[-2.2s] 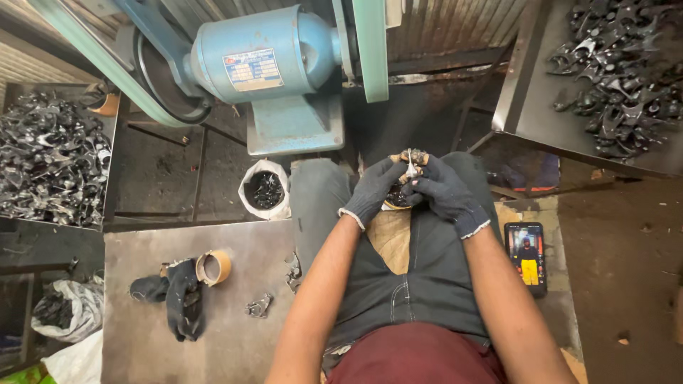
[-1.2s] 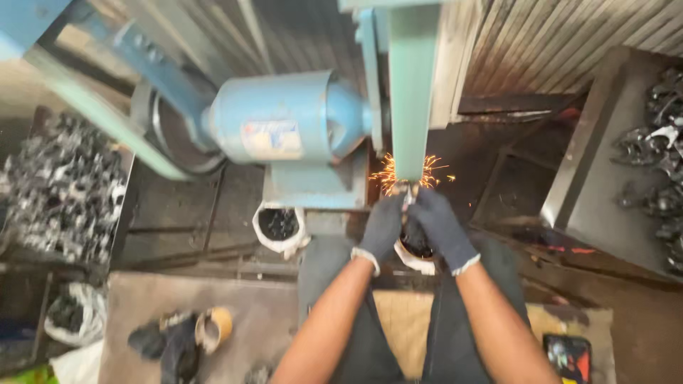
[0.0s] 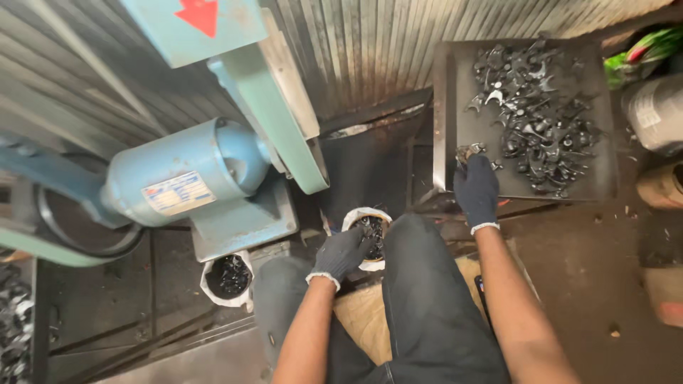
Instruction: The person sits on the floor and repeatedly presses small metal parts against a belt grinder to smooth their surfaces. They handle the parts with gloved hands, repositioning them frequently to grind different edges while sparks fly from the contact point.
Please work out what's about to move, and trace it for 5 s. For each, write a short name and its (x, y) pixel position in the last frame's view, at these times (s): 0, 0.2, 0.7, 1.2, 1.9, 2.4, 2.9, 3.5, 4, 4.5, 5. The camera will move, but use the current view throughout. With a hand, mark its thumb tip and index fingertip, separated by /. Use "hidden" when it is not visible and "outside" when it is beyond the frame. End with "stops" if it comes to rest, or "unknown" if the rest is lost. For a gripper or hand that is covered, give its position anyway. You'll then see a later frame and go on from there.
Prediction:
small forked metal part: (473, 150) (428, 178) (361, 232) (342, 206) (338, 201) (326, 205) (356, 191) (340, 206) (331, 206) (333, 201) (339, 213)
left hand: (371, 240)/(363, 239) (361, 235)/(365, 234) (353, 237)/(341, 217) (336, 224)/(331, 221) (331, 203)/(333, 211) (320, 211)/(318, 220) (347, 200)/(346, 198) (334, 208)/(336, 213) (324, 208)/(330, 220) (332, 210)/(328, 203) (329, 221)/(324, 211)
right hand: (457, 166)/(467, 149) (421, 197)/(424, 178) (368, 236)/(360, 229) (356, 216)/(348, 217) (347, 201)/(349, 194) (336, 209)/(333, 206) (364, 195)/(360, 192) (351, 209)/(351, 208) (339, 209)/(337, 208) (342, 211)/(345, 206) (348, 217)/(345, 217)

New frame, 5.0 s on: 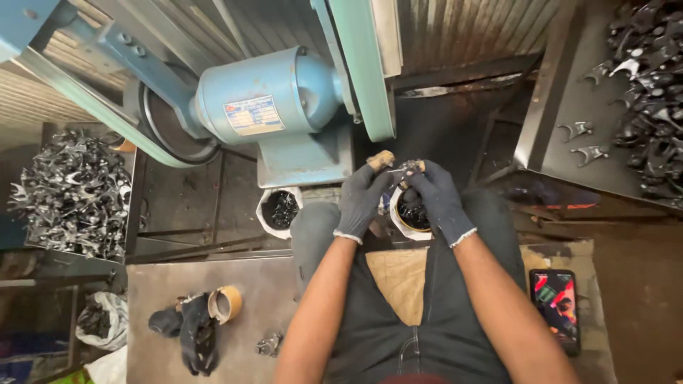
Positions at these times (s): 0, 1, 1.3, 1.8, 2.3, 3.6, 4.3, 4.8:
small forked metal part: (401, 170) (405, 157) (412, 156) (395, 185) (398, 171) (392, 165) (392, 162) (412, 165)
left hand: (389, 175)/(386, 164) (398, 162)/(395, 171) (408, 163)/(406, 172) (386, 185)/(380, 189) (390, 172)/(396, 185) (388, 174)/(390, 171) (388, 164)/(397, 172) (404, 178)/(405, 183)
right hand: (410, 175)/(406, 175) (414, 158)/(411, 154) (419, 152)/(416, 151) (394, 205)/(401, 181) (394, 189)/(385, 171) (393, 183)/(387, 165) (390, 162)/(383, 161) (412, 172)/(411, 157)

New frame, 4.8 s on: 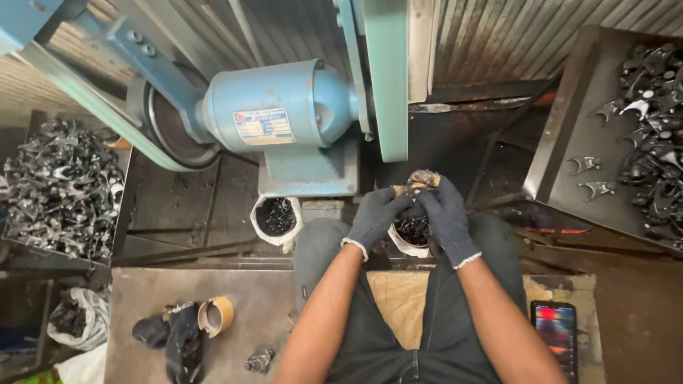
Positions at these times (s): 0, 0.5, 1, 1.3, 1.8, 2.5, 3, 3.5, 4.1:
small forked metal part: (418, 185) (416, 166) hidden hidden hidden hidden hidden hidden hidden
small forked metal part: (585, 164) (585, 164) (585, 164) (539, 173) (478, 185) (404, 199) (402, 177) (431, 192) (426, 190)
left hand: (411, 197)/(410, 202) (408, 181)/(414, 186) (407, 203)/(401, 196) (428, 230)/(421, 229) unknown
right hand: (418, 192)/(418, 177) (423, 165)/(420, 157) (484, 172)/(488, 161) (578, 166)/(587, 154) unknown

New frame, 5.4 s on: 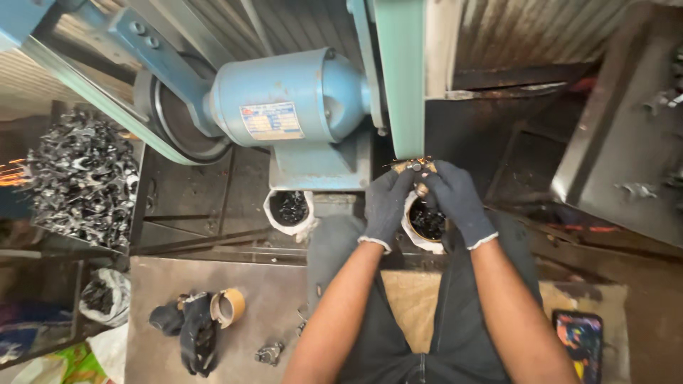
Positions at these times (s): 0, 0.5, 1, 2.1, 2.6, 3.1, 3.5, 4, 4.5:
small forked metal part: (416, 169) (428, 175) (425, 182) (427, 174) (445, 165) (425, 202) (417, 181) (418, 172) (416, 173)
left hand: (412, 173)/(415, 174) (419, 175)/(418, 184) (417, 191)/(415, 181) (419, 177)/(415, 184) (437, 169)/(435, 176) (417, 204)/(417, 199) (412, 184)/(416, 195) (413, 178)/(414, 179) (407, 173)/(403, 183)
right hand: (427, 176)/(427, 175) (433, 180)/(432, 181) (431, 183)/(424, 182) (437, 174)/(433, 172) (455, 164)/(451, 161) (425, 217)/(422, 187) (412, 198)/(406, 178) (415, 181)/(408, 173) (409, 178)/(403, 164)

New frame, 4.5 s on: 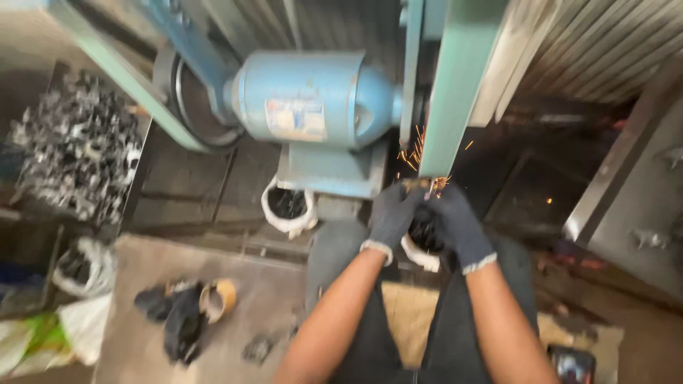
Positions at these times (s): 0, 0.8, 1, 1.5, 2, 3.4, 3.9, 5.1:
small forked metal part: (430, 189) (429, 209) (433, 215) (431, 188) (442, 203) hidden hidden hidden
small forked metal part: (650, 239) (650, 239) (650, 239) (650, 239) (650, 239) (465, 231) (434, 205) (455, 235)
left hand: (422, 188)/(415, 197) (424, 205)/(432, 215) (426, 210)/(432, 222) (425, 200)/(425, 189) (434, 206)/(427, 212) (455, 240)/(456, 217) (427, 207)/(419, 201) (440, 228)/(449, 220)
right hand: (423, 193)/(418, 178) (421, 225)/(418, 199) (429, 227)/(424, 202) (426, 199)/(420, 186) (452, 206)/(461, 184) (472, 229)/(481, 208) (442, 207)/(440, 204) (458, 238)/(469, 233)

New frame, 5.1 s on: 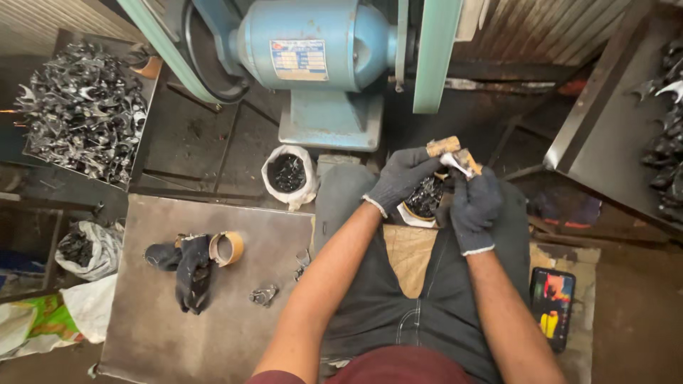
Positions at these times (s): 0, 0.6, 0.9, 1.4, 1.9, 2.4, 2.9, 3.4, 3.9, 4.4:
small forked metal part: (455, 162) (457, 160) (458, 158) (450, 159) (431, 142) (426, 130) (434, 136) (432, 146) (434, 150) (447, 154)
left hand: (440, 163)/(448, 158) (445, 163)/(446, 157) (448, 163)/(434, 165) (440, 159)/(442, 147) (424, 140)/(418, 146) (415, 138)/(410, 154) (425, 143)/(422, 142) (427, 153)/(424, 140) (427, 154)/(426, 146) (415, 153)/(411, 143)
right hand: (457, 171)/(467, 166) (461, 172)/(463, 165) (461, 166)/(474, 151) (453, 173)/(464, 176) (438, 147)/(440, 146) (427, 144)/(423, 144) (437, 149)/(442, 147) (432, 160)/(440, 163) (437, 158)/(445, 157) (436, 166)/(434, 160)

